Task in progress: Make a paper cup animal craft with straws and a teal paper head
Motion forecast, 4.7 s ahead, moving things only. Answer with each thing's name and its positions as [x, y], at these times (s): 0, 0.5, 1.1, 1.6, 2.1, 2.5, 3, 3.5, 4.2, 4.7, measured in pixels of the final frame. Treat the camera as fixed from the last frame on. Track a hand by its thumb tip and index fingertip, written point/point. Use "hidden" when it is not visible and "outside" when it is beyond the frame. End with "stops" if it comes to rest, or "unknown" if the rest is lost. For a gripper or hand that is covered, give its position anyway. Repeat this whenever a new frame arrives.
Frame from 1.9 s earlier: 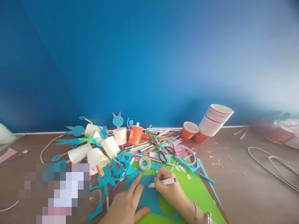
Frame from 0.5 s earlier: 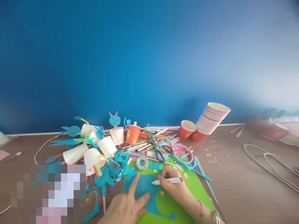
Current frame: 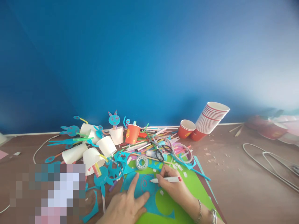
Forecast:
right hand: [156, 176]/[163, 180] [159, 174]/[165, 179] [161, 177]/[166, 181] [156, 176]/[164, 180] [153, 173]/[157, 178] [153, 177]/[157, 181] stops

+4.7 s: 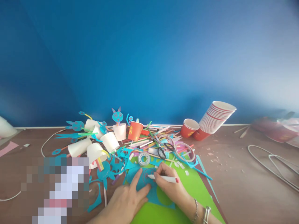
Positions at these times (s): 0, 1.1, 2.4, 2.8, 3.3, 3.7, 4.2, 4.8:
white marker with red ends: [163, 178] [163, 178] [169, 177] stops
right hand: [154, 174]/[159, 178] [153, 175]/[158, 179] [160, 172]/[164, 177] stops

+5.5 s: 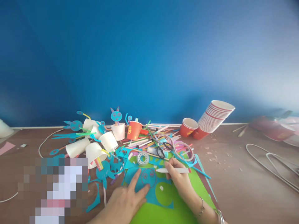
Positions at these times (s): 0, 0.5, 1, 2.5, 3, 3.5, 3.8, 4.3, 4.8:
white marker with red ends: [173, 170] [167, 170] [166, 170] [171, 169] [163, 172] [162, 170] [162, 172] stops
right hand: [164, 163]/[168, 171] [157, 165]/[163, 172] [157, 165]/[163, 171] [162, 162]/[167, 171] [154, 166]/[161, 173] [154, 165]/[159, 172] [152, 166]/[159, 172] stops

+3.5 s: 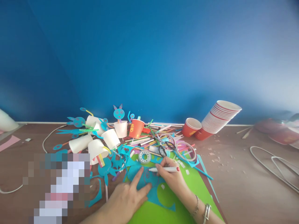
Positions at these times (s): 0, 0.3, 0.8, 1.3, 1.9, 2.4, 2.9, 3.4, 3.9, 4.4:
white marker with red ends: [164, 169] [163, 170] [163, 170] [161, 171] [168, 177] stops
right hand: [155, 164]/[161, 171] [154, 165]/[160, 171] [154, 165]/[160, 171] [153, 166]/[158, 171] [156, 170]/[164, 177] [156, 170]/[163, 177] [156, 171]/[163, 178] [157, 169]/[165, 177] stops

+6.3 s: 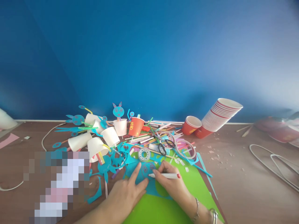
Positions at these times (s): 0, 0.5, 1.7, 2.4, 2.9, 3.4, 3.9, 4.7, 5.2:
white marker with red ends: [164, 175] [165, 176] [167, 176] [166, 174] [166, 174] [166, 174] [166, 174] [166, 174] [176, 166]
right hand: [154, 170]/[161, 176] [154, 169]/[162, 176] [156, 170]/[163, 176] [156, 168]/[162, 174] [155, 168]/[162, 175] [156, 168]/[162, 174] [155, 169]/[162, 174] [155, 168]/[162, 175] [167, 156]/[173, 167]

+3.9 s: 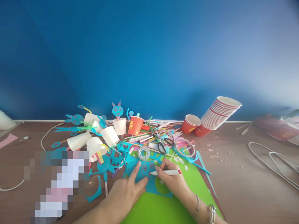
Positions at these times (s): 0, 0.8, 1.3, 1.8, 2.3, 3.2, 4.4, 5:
white marker with red ends: [165, 172] [166, 172] [176, 164] [169, 171] [176, 164] [177, 179] [167, 209] [132, 140]
teal paper sheet with drawn face: [148, 175] [148, 175] [148, 176] [148, 177] [148, 178] [144, 195] stops
left hand: [140, 187]/[145, 179] [139, 187]/[145, 179] [140, 187]/[144, 179] [145, 194]/[146, 191] [144, 193]/[147, 192] [152, 179]/[155, 164] [162, 202]/[161, 173] [122, 151]/[128, 139]
right hand: [155, 167]/[162, 173] [155, 167]/[162, 173] [167, 154]/[173, 165] [159, 165]/[166, 172] [167, 154]/[171, 167] [166, 168]/[170, 179] [153, 199]/[160, 209] [145, 159]/[138, 147]

